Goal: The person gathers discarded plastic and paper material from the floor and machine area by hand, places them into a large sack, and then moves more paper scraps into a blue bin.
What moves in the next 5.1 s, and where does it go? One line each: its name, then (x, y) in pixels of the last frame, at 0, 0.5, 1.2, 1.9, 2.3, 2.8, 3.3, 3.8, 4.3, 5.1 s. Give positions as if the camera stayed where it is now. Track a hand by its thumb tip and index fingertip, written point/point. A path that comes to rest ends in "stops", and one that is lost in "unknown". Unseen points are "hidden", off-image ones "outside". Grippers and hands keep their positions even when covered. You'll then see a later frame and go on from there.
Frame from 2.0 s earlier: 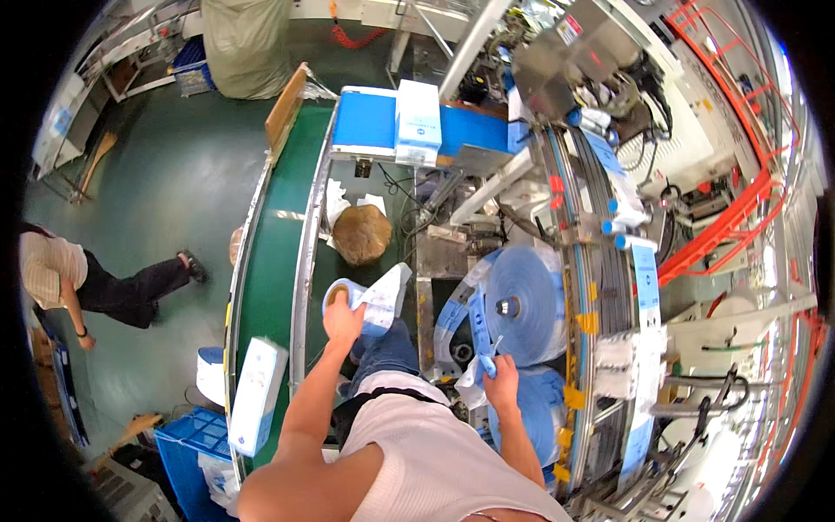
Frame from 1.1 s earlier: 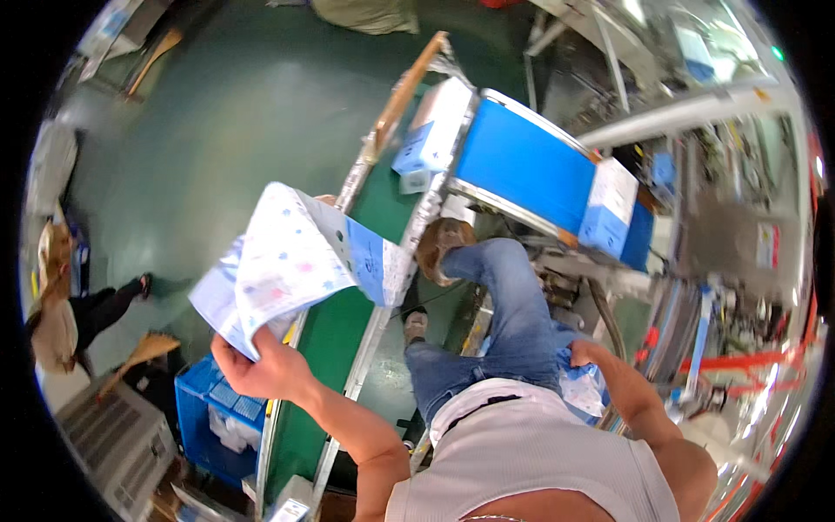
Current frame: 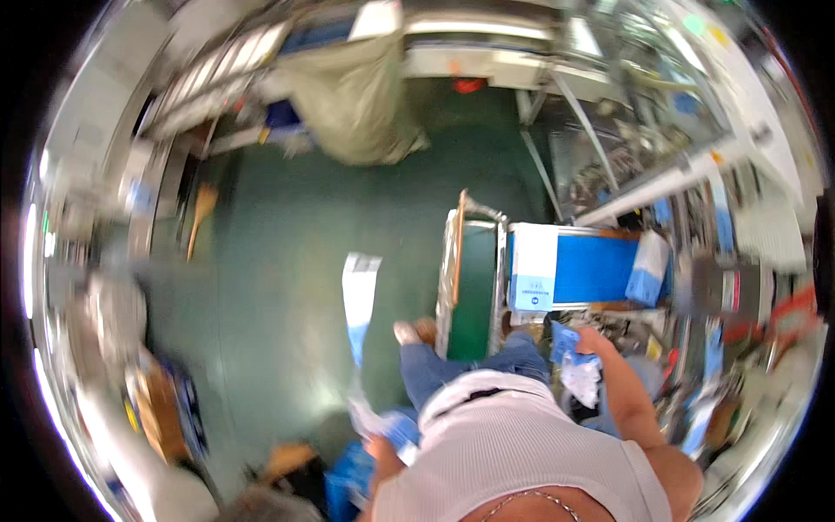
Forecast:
crumpled blue and white plastic scraps: (575, 364) (546, 307) (431, 305) (383, 183) (357, 88) (374, 103) (368, 78) (368, 78) hidden hidden
small roll of blue and white film: (386, 428) (284, 341) (307, 272) (298, 172) (278, 123) (281, 155) (309, 105) (297, 110) (255, 190) (244, 250)
left hand: (373, 431)/(359, 428) (284, 331)/(274, 333) (304, 288)/(293, 285) (306, 201)/(298, 199) (289, 149)/(282, 144) (279, 168)/(270, 168) (317, 130)/(315, 125) (345, 131)/(349, 131) (342, 203)/(346, 205) (343, 212)/(345, 229)
right hand: (574, 348)/(576, 340) (547, 276)/(555, 277) (432, 296)/(434, 296) (390, 171)/(393, 166) (359, 96)/(363, 88) (378, 118)/(380, 119) (351, 88)/(354, 88) (356, 142)/(358, 160) (338, 197)/(344, 214) (310, 246)/(322, 252)

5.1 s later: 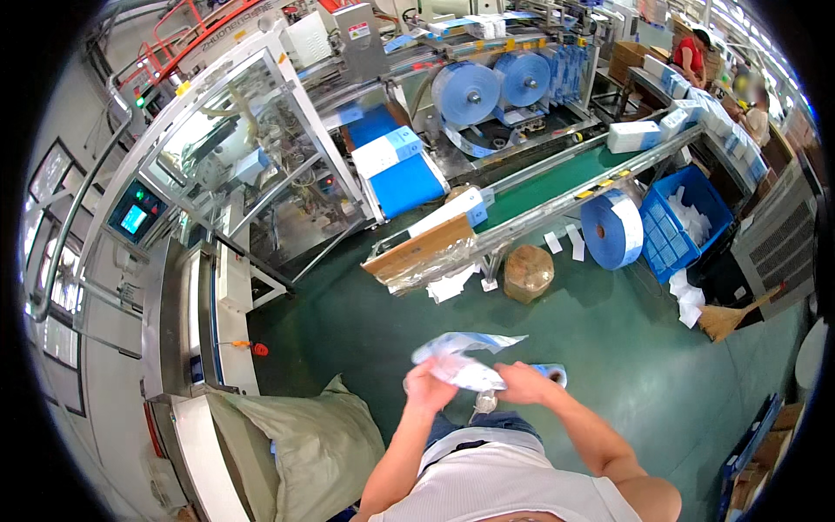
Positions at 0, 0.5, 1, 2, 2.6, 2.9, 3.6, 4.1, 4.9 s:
small roll of blue and white film: (549, 376) (647, 340) stops
long blue and white film strip: (459, 359) (384, 383) (325, 409) (316, 361) (340, 355) (408, 361) (250, 341) (337, 377) (172, 301)
left hand: (430, 355)/(450, 345) (328, 393)/(350, 375) (154, 378)/(157, 379) (257, 353)/(249, 345) (340, 354)/(340, 347) (415, 386)/(409, 381) (211, 338)/(202, 320) (332, 370)/(330, 353) (127, 283)/(124, 272)
right hand: (498, 393)/(497, 376) (474, 401)/(470, 392) (546, 395)/(546, 386) (495, 388)/(490, 380) (455, 361)/(453, 353) (421, 385)/(423, 378) (539, 374)/(544, 370) (336, 376)/(340, 367) (460, 391)/(467, 385)

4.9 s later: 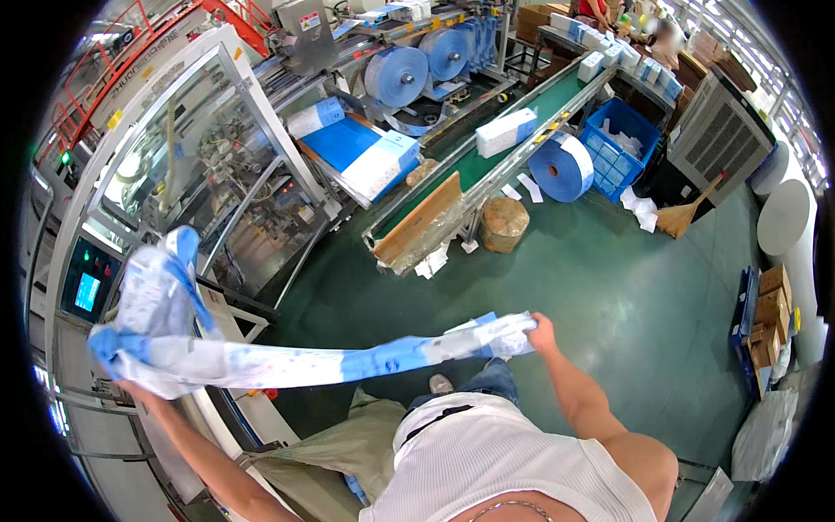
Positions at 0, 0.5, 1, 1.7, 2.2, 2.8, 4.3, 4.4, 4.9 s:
long blue and white film strip: (189, 346) (423, 352) (167, 340) (328, 330) (292, 335) (186, 344) (253, 325) (310, 345) (275, 335)
left hand: (113, 348)/(103, 336) (416, 344)/(413, 326) (101, 366)/(76, 352) (309, 323)/(301, 290) (265, 339)/(256, 328) (119, 392)/(124, 375) (177, 347)/(194, 334) (292, 329)/(294, 304) (241, 349)/(223, 334)
right hand: (524, 327)/(528, 318) (416, 333)/(407, 322) (439, 351)/(430, 340) (411, 290)/(418, 272) (404, 345)/(399, 330) (483, 295)/(484, 290) (423, 260)/(427, 250) (369, 291)/(370, 273) (417, 320)/(413, 306)

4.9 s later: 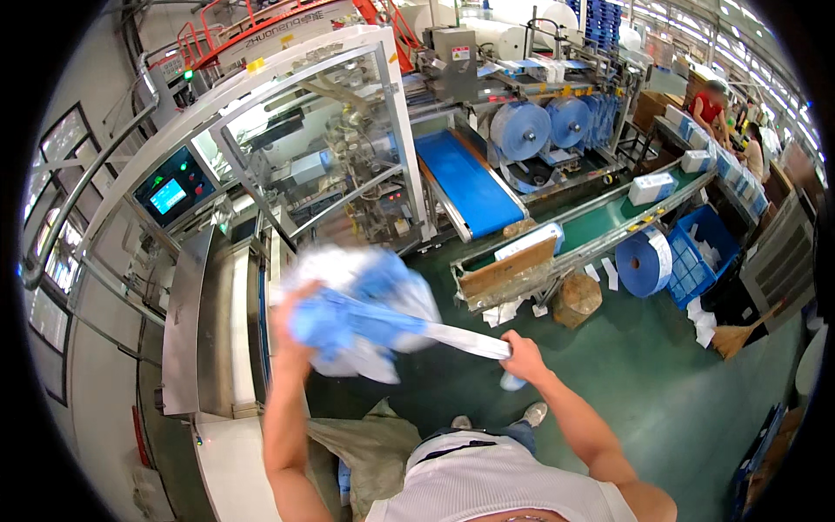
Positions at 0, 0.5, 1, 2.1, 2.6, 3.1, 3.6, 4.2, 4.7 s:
long blue and white film strip: (359, 316) (230, 271) (445, 388) (244, 309) (456, 392) (396, 400) (407, 368) (456, 440) (399, 480)
left hand: (321, 312)/(307, 287) (152, 279)/(154, 262) (432, 355)/(439, 336) (164, 285)/(167, 268) (434, 358)/(440, 340) (392, 375)/(390, 371) (353, 383)/(351, 379) (363, 453)/(375, 450) (357, 496)/(354, 495)
right hand: (503, 357)/(504, 342) (543, 364)/(545, 357) (442, 352)/(436, 341) (542, 351)/(545, 343) (450, 359)/(437, 345) (470, 345)/(467, 334) (539, 329)/(538, 317) (533, 306)/(527, 299) (521, 357)/(522, 351)

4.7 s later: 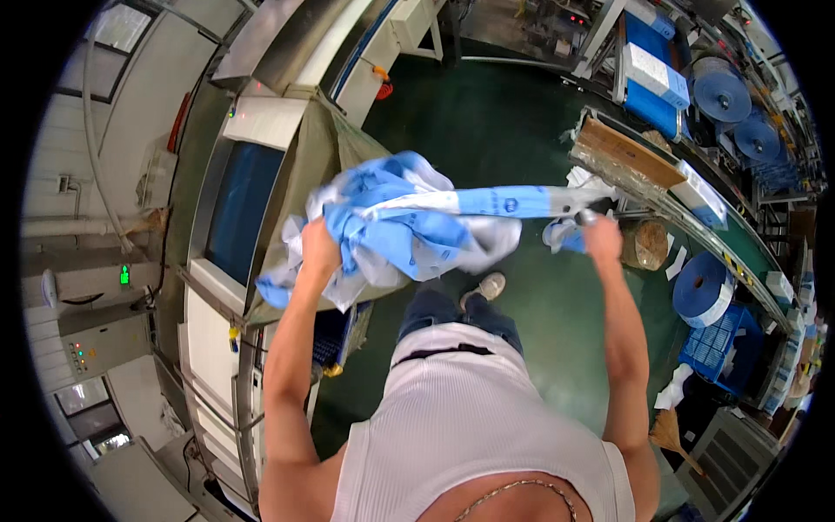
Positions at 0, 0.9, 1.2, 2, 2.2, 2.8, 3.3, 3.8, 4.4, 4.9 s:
long blue and white film strip: (398, 228) (262, 290) (259, 281) (349, 257) (345, 253) (311, 255) (318, 261) stops
long blue and white film strip: hidden (545, 215) (430, 221) (428, 224) (429, 231) (467, 259) (483, 296) (293, 301) (459, 275) (193, 252)
left hand: (341, 231)/(339, 228) (222, 327)/(218, 325) (213, 315)/(207, 313) (362, 281)/(362, 274) (336, 298)/(332, 285) (320, 256)/(310, 261) (488, 317)/(497, 304) (70, 339)/(81, 342) (522, 312)/(526, 276) (129, 335)/(133, 333)
right hand: (581, 225)/(585, 222) (572, 188)/(569, 189) (392, 233)/(378, 224) (390, 268)/(386, 264) (386, 267)/(379, 260) (448, 276)/(446, 262) (473, 316)/(477, 271) (515, 300)/(516, 294) (514, 292)/(515, 282) (558, 288)/(558, 282)

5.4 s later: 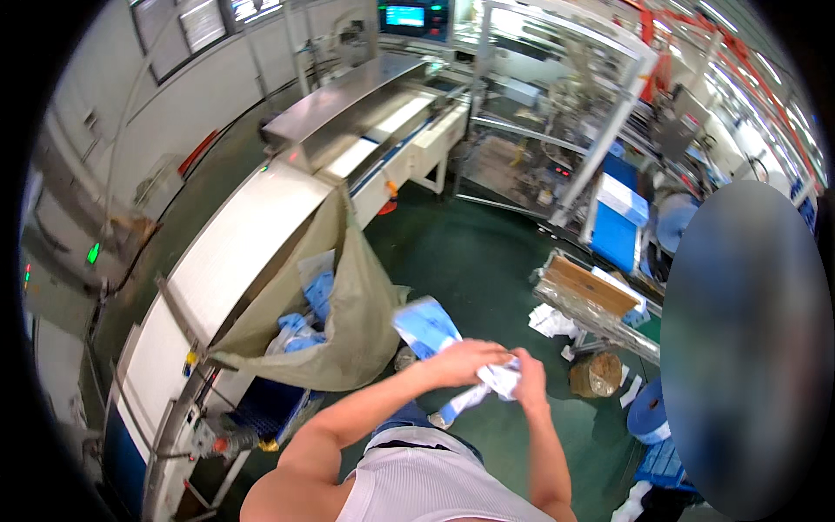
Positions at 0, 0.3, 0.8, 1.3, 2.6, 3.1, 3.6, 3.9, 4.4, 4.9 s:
long blue and white film strip: (457, 359) (501, 382) (290, 202) (409, 294) (400, 304) (374, 215) (275, 210) (444, 365) (363, 185) (362, 179)
left hand: (486, 374)/(504, 352) (483, 382)/(503, 356) (181, 171)/(178, 140) (404, 280)/(405, 270) (466, 314)/(477, 305) (290, 199)/(300, 160) (240, 169)/(246, 153) (482, 355)/(487, 356) (254, 182)/(256, 159) (296, 143)/(306, 119)
right hand: (510, 368)/(516, 358) (497, 383)/(505, 371) (496, 394)/(497, 388) (541, 402)/(543, 385) (501, 343)/(502, 336) (492, 371)/(495, 360) (519, 379)/(522, 379) (492, 347)/(500, 334) (500, 354)/(502, 345) (531, 384)/(532, 380)

